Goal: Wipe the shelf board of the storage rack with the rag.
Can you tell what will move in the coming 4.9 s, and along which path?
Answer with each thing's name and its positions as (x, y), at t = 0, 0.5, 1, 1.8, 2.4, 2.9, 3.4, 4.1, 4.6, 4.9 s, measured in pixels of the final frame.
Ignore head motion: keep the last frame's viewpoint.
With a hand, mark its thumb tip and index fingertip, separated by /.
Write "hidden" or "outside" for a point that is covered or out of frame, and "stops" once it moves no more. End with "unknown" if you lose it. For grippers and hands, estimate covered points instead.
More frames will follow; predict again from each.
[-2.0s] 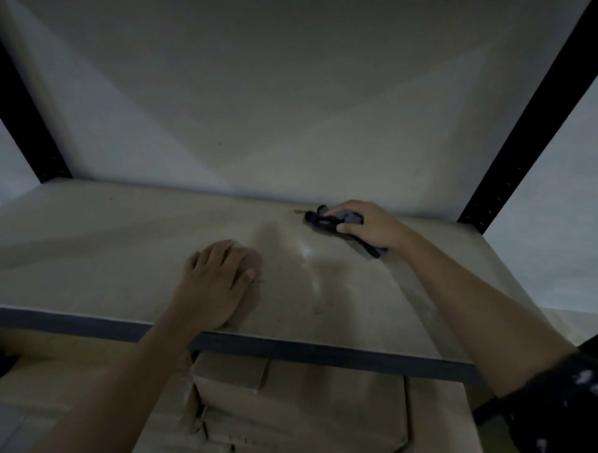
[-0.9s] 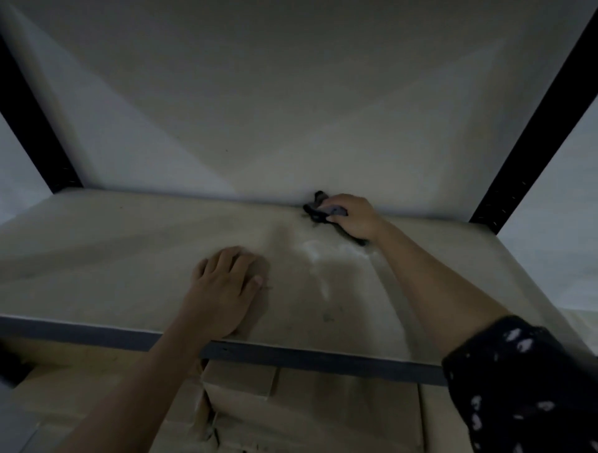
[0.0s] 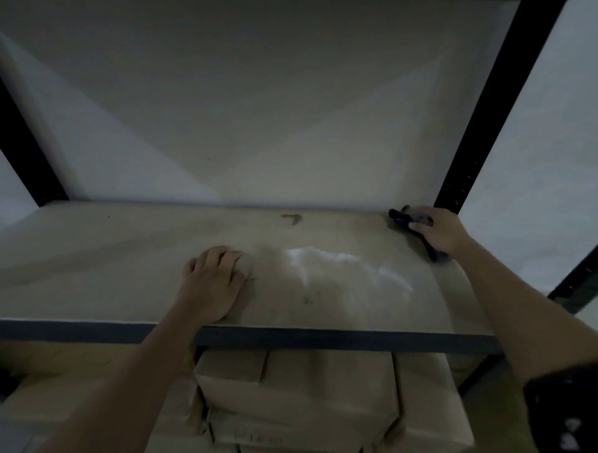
dark grey rag: (416, 226) (439, 244) (459, 264) (378, 288) (351, 305) (316, 315) (334, 283) (381, 239) (337, 222) (266, 249)
left hand: (244, 272)/(241, 255) (244, 265)/(242, 254) (226, 282)/(227, 266) (216, 291)/(222, 270) (191, 298)/(196, 276) (190, 298)/(197, 277) (184, 304)/(197, 272) (193, 296)/(193, 277) stops
right hand: (410, 223)/(408, 216) (431, 238)/(431, 236) (458, 263)/(458, 260) (386, 291)/(380, 280) (356, 311)/(349, 297) (317, 318)/(313, 304) (334, 283)/(332, 276) (380, 230)/(383, 236) (332, 215)/(337, 214) (268, 250)/(266, 244)

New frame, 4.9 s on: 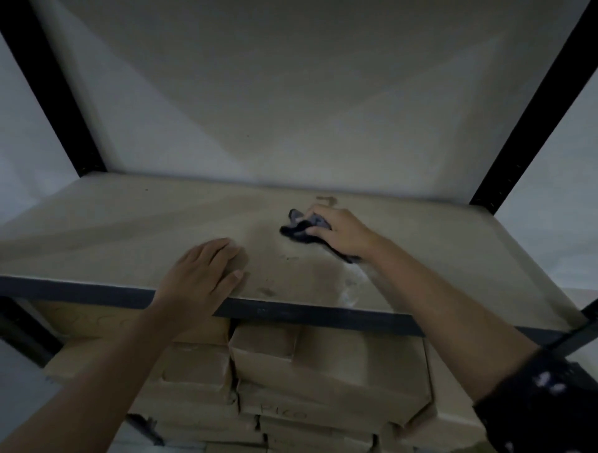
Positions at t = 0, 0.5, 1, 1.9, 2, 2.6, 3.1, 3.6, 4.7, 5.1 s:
dark grey rag: (306, 229) (330, 244) (345, 250) (421, 257) (389, 258) (364, 264) (391, 239) (322, 261) (256, 280) (269, 265)
left hand: (240, 266)/(231, 252) (243, 270)/(234, 251) (243, 271)/(238, 244) (243, 268)/(239, 245) (241, 269)/(239, 244) (207, 275)/(212, 251) (204, 274)/(212, 253) (203, 274)/(213, 251) (133, 272)/(148, 251) (132, 272)/(147, 253)
right hand: (308, 230)/(305, 224) (331, 246)/(329, 240) (351, 251)/(350, 240) (413, 252)/(417, 253) (386, 264)/(385, 255) (360, 271)/(364, 266) (387, 228)/(391, 233) (314, 261)/(312, 254) (253, 285)/(255, 278) (272, 268)/(282, 258)

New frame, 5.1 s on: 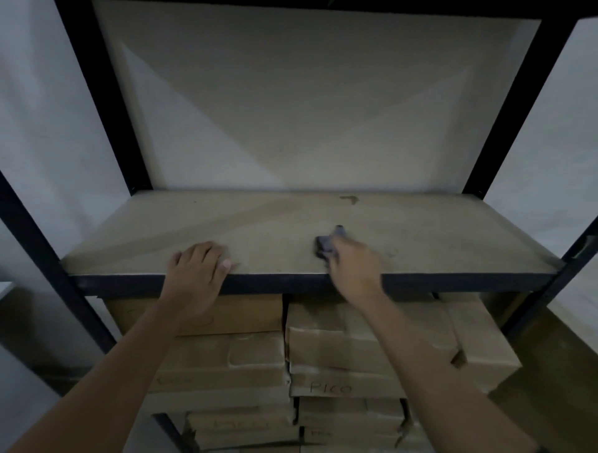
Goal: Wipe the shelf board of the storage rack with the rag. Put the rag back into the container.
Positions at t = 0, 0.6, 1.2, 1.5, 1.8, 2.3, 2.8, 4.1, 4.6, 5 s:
dark grey rag: (328, 247) (328, 223) (289, 210) (298, 237) (320, 227) (371, 241) (320, 232) (481, 340) outside outside
left hand: (227, 259)/(221, 248) (203, 252)/(198, 247) (200, 252)/(199, 245) (200, 252)/(200, 247) (202, 252)/(200, 247) (183, 262)/(182, 249) (180, 262)/(181, 249) (460, 304)/(463, 300) outside outside
right hand: (332, 248)/(337, 240) (329, 225)/(327, 222) (288, 214)/(287, 209) (292, 236)/(287, 232) (318, 231)/(317, 226) (370, 237)/(373, 235) (313, 232)/(314, 226) (503, 384)/(503, 339) outside outside

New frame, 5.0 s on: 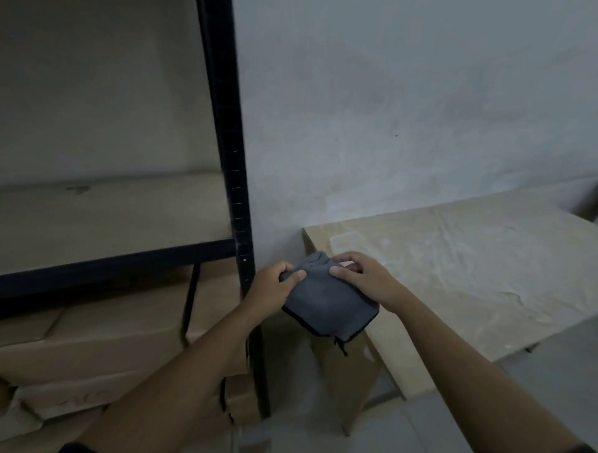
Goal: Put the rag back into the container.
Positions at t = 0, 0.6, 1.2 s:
dark grey rag: (328, 301) (381, 239) (353, 256)
left hand: (305, 270)/(300, 282) (346, 243)/(344, 248) (345, 260)/(339, 260)
right hand: (330, 266)/(331, 262) (381, 217)/(383, 218) (359, 249)/(358, 235)

